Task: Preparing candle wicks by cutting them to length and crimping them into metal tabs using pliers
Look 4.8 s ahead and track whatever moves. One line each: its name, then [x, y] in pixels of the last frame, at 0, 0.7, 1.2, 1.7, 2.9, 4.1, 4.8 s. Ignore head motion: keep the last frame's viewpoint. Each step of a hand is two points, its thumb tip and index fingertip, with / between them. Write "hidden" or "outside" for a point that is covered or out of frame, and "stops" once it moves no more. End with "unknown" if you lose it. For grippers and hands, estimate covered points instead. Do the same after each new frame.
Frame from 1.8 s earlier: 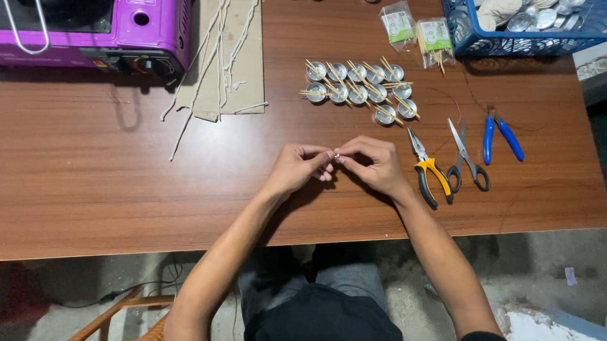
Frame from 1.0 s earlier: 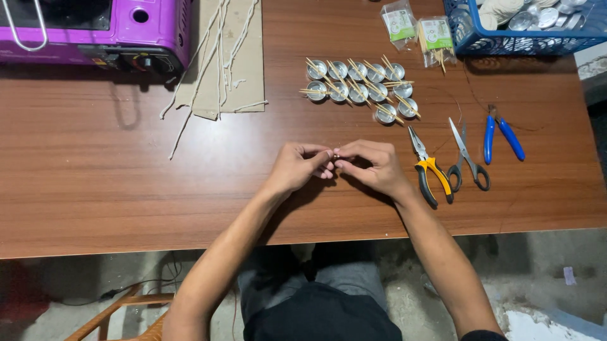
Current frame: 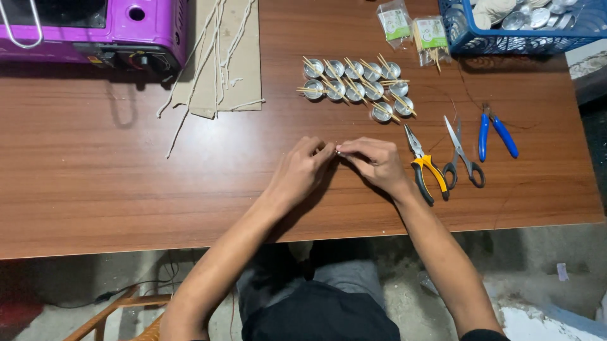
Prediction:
right hand: [342, 154]/[337, 152] [340, 154]/[336, 152] [340, 152]/[335, 149] [342, 149]/[338, 146] [437, 143]/[436, 139] [347, 163]/[351, 153] [345, 160]/[346, 149]

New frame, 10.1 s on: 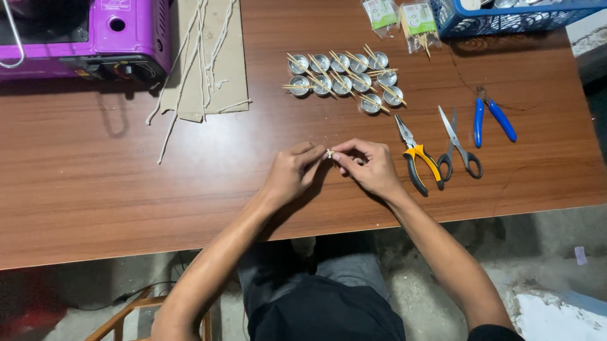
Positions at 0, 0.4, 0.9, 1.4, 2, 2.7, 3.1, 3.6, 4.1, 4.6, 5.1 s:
wooden toothpick pair with wick: [330, 152] [328, 155] [331, 157] [331, 157] [334, 163] [336, 183] [334, 168] [335, 162] [341, 143] [334, 127] [335, 129]
thin copper wire: hidden hidden hidden hidden hidden hidden hidden hidden hidden [385, 171] [372, 178]
left hand: [322, 158]/[331, 154] [320, 157]/[330, 151] [323, 158]/[322, 167] [325, 154]/[326, 166] [329, 162]/[326, 175] [328, 182]/[325, 193] [327, 167]/[330, 179] [329, 160]/[332, 171] [335, 143]/[338, 154] [323, 129]/[327, 139] [326, 131]/[316, 145]
right hand: [337, 156]/[334, 149] [336, 158]/[331, 150] [338, 158]/[334, 154] [338, 160]/[332, 156] [341, 162]/[334, 160] [344, 181]/[345, 174] [348, 169]/[348, 167] [345, 173]/[341, 166] [345, 156]/[343, 156] [461, 140]/[462, 137] [480, 126]/[496, 121]

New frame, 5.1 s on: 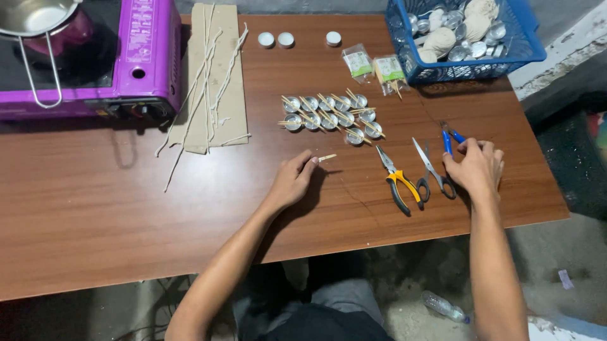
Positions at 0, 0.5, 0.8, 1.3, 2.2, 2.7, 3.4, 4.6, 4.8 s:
wooden toothpick pair with wick: [323, 158] [323, 159] [321, 158] [321, 159] [321, 157] [310, 147] stops
blue-handled wire cutters: [452, 140] [432, 158] [359, 171] [352, 172] [349, 171] [336, 155] [337, 155] [444, 131] [444, 131]
thin copper wire: [358, 200] [357, 195] hidden hidden hidden hidden hidden [353, 169] [339, 167]
left hand: [316, 160]/[307, 172] [315, 163]/[313, 170] [314, 161]/[313, 169] [314, 161]/[314, 169] [314, 162]/[313, 168] [306, 152]/[308, 156] [304, 153]/[307, 156] stops
right hand: [447, 154]/[461, 150] [435, 168]/[438, 167] [353, 176]/[365, 178] [346, 176]/[358, 177] [345, 174]/[358, 177] [331, 160]/[349, 161] [334, 161]/[349, 161] [395, 142]/[399, 139] [343, 172]/[345, 163]

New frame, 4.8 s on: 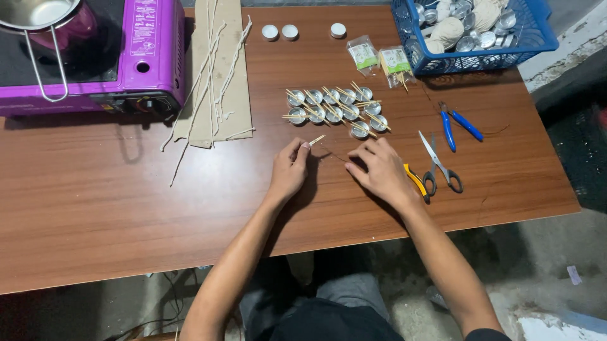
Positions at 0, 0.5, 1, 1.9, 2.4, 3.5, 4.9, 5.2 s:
wooden toothpick pair with wick: [314, 141] [316, 145] [321, 151] [325, 160] stops
yellow and black needle-nose pliers: [408, 171] [408, 171] [408, 171] [408, 171] [408, 171] [408, 171] [347, 193] [342, 188]
thin copper wire: [345, 160] [438, 106] [431, 106] stops
left hand: [306, 146]/[310, 154] [307, 147]/[312, 156] [315, 152]/[317, 160] [319, 160]/[317, 167] stops
right hand: [348, 165]/[351, 157] [442, 110]/[446, 107] [387, 174]/[409, 169] [331, 161]/[329, 157] [329, 160]/[327, 158] [387, 157]/[399, 149] [352, 192]/[362, 212] [343, 191]/[334, 216]

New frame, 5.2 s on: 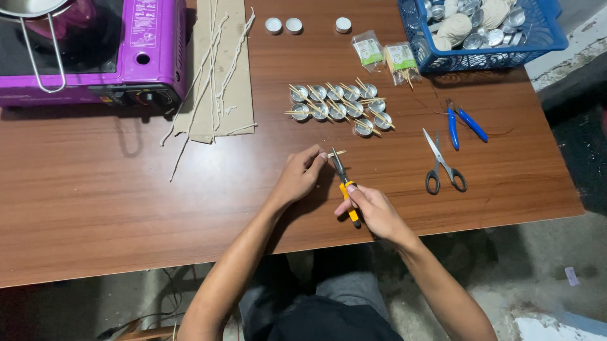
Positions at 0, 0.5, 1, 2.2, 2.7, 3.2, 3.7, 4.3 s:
left hand: [326, 156]/[325, 164] [324, 157]/[324, 165] [325, 159]/[326, 166] [329, 157]/[324, 171] [319, 154]/[319, 171] [321, 156]/[318, 171] [323, 157]/[319, 172] [312, 150]/[311, 167]
right hand: [346, 189]/[337, 215] [345, 185]/[350, 208] [337, 192]/[352, 212] [340, 212]/[356, 209] [342, 201]/[347, 210] [345, 201]/[350, 208] [342, 200]/[348, 208] [363, 209]/[367, 217]

